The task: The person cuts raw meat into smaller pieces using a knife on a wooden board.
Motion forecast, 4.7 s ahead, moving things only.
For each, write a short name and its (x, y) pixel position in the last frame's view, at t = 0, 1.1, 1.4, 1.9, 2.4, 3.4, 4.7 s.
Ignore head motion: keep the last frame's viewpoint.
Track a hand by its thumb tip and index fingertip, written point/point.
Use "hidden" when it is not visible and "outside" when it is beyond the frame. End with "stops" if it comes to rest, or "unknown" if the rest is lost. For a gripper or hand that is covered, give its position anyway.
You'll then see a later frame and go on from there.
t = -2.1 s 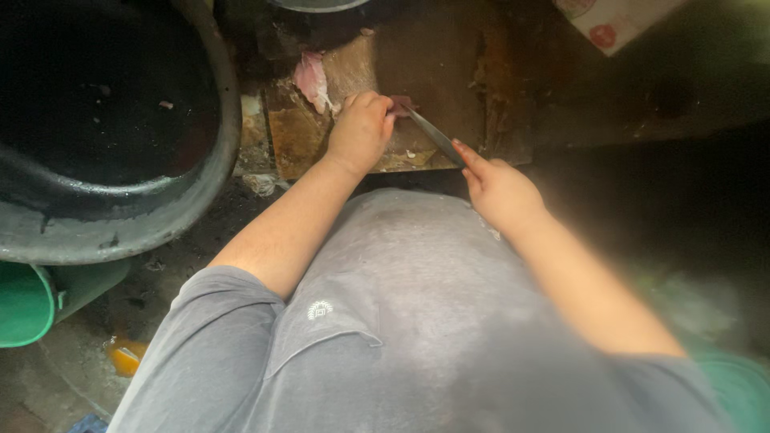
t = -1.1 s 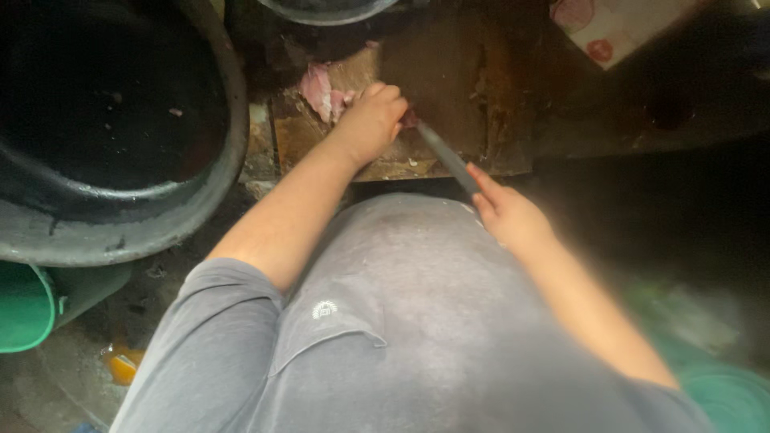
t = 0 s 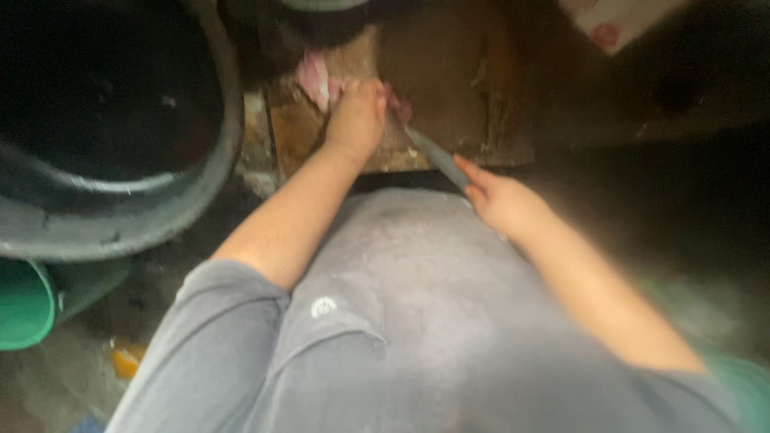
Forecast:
kitchen knife with blue handle: (440, 160) (488, 161) (484, 165) (485, 169) (493, 177) (490, 170) (424, 131)
dark red piece of raw meat: (392, 102) (414, 102) (414, 104) (361, 61) hidden hidden hidden
pink strip of raw meat with white fat: (313, 77) (313, 77) (313, 77) (313, 77) (313, 77) (313, 77) (405, 102)
left hand: (383, 101)/(383, 93) (413, 120)/(419, 100) (405, 128)/(418, 118) (361, 68)/(368, 61) outside unknown
right hand: (465, 189)/(456, 154) (501, 200)/(504, 164) (498, 203)/(500, 166) (501, 208)/(503, 170) (507, 215)/(516, 177) (502, 207)/(515, 169) (458, 169)/(445, 136)

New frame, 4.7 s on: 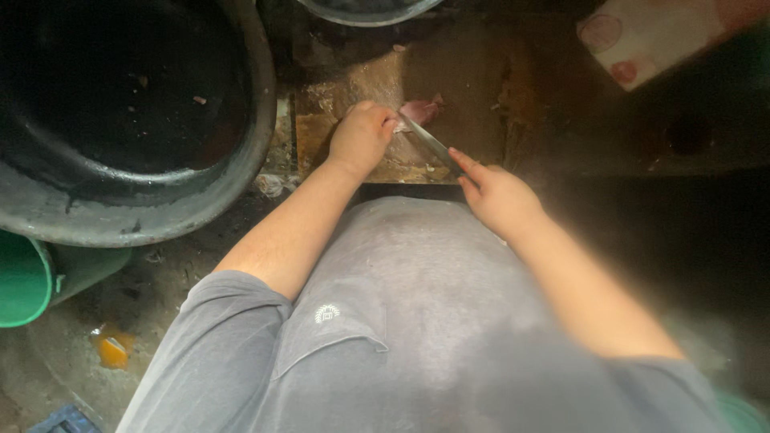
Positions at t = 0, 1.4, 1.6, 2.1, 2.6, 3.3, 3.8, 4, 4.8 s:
kitchen knife with blue handle: (432, 143) (448, 160) (437, 147) (455, 177) (457, 164) (449, 168) (451, 150) (443, 141) (465, 178)
pink strip of raw meat with white fat: (414, 113) (417, 115) (416, 113) (422, 118) (423, 130) (427, 120) (418, 119) (418, 116) (428, 136)
left hand: (393, 124)/(394, 121) (412, 136)/(406, 130) (410, 132)/(405, 130) (376, 117)/(387, 91) (415, 145)/(411, 138) (384, 114)/(379, 94) (420, 142)/(411, 129) (419, 141)/(411, 127) (416, 139)/(432, 121)
right hand: (462, 184)/(452, 150) (469, 197)/(465, 161) (454, 178)/(448, 140) (477, 210)/(471, 175) (477, 204)/(474, 168) (472, 201)/(465, 164) (473, 191)/(467, 154) (459, 173)/(453, 135) (489, 223)/(486, 184)

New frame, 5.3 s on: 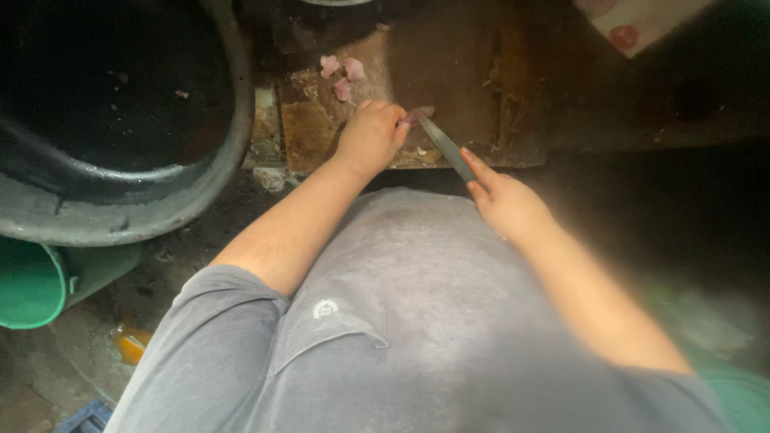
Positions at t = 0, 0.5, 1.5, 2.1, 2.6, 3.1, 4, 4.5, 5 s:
kitchen knife with blue handle: (448, 148) (432, 137) (449, 132) (464, 166) (488, 167) (492, 179) (481, 175) (491, 178) (479, 151)
pink strip of raw meat with white fat: (416, 115) (412, 105) (415, 102) (401, 87) (397, 103) (395, 117) (391, 143) (338, 49) hidden
left hand: (406, 127)/(402, 120) (399, 109)/(393, 105) (412, 116)/(409, 105) (390, 97)/(394, 75) (411, 137)/(404, 82) (399, 139)/(403, 125) (386, 145)/(390, 144) (332, 62)/(335, 47) outside
right hand: (470, 187)/(464, 146) (450, 164)/(443, 125) (465, 166)/(461, 125) (485, 206)/(481, 166) (501, 209)/(506, 169) (503, 216)/(509, 178) (495, 214)/(497, 176) (501, 212)/(509, 173) (505, 182)/(513, 153)

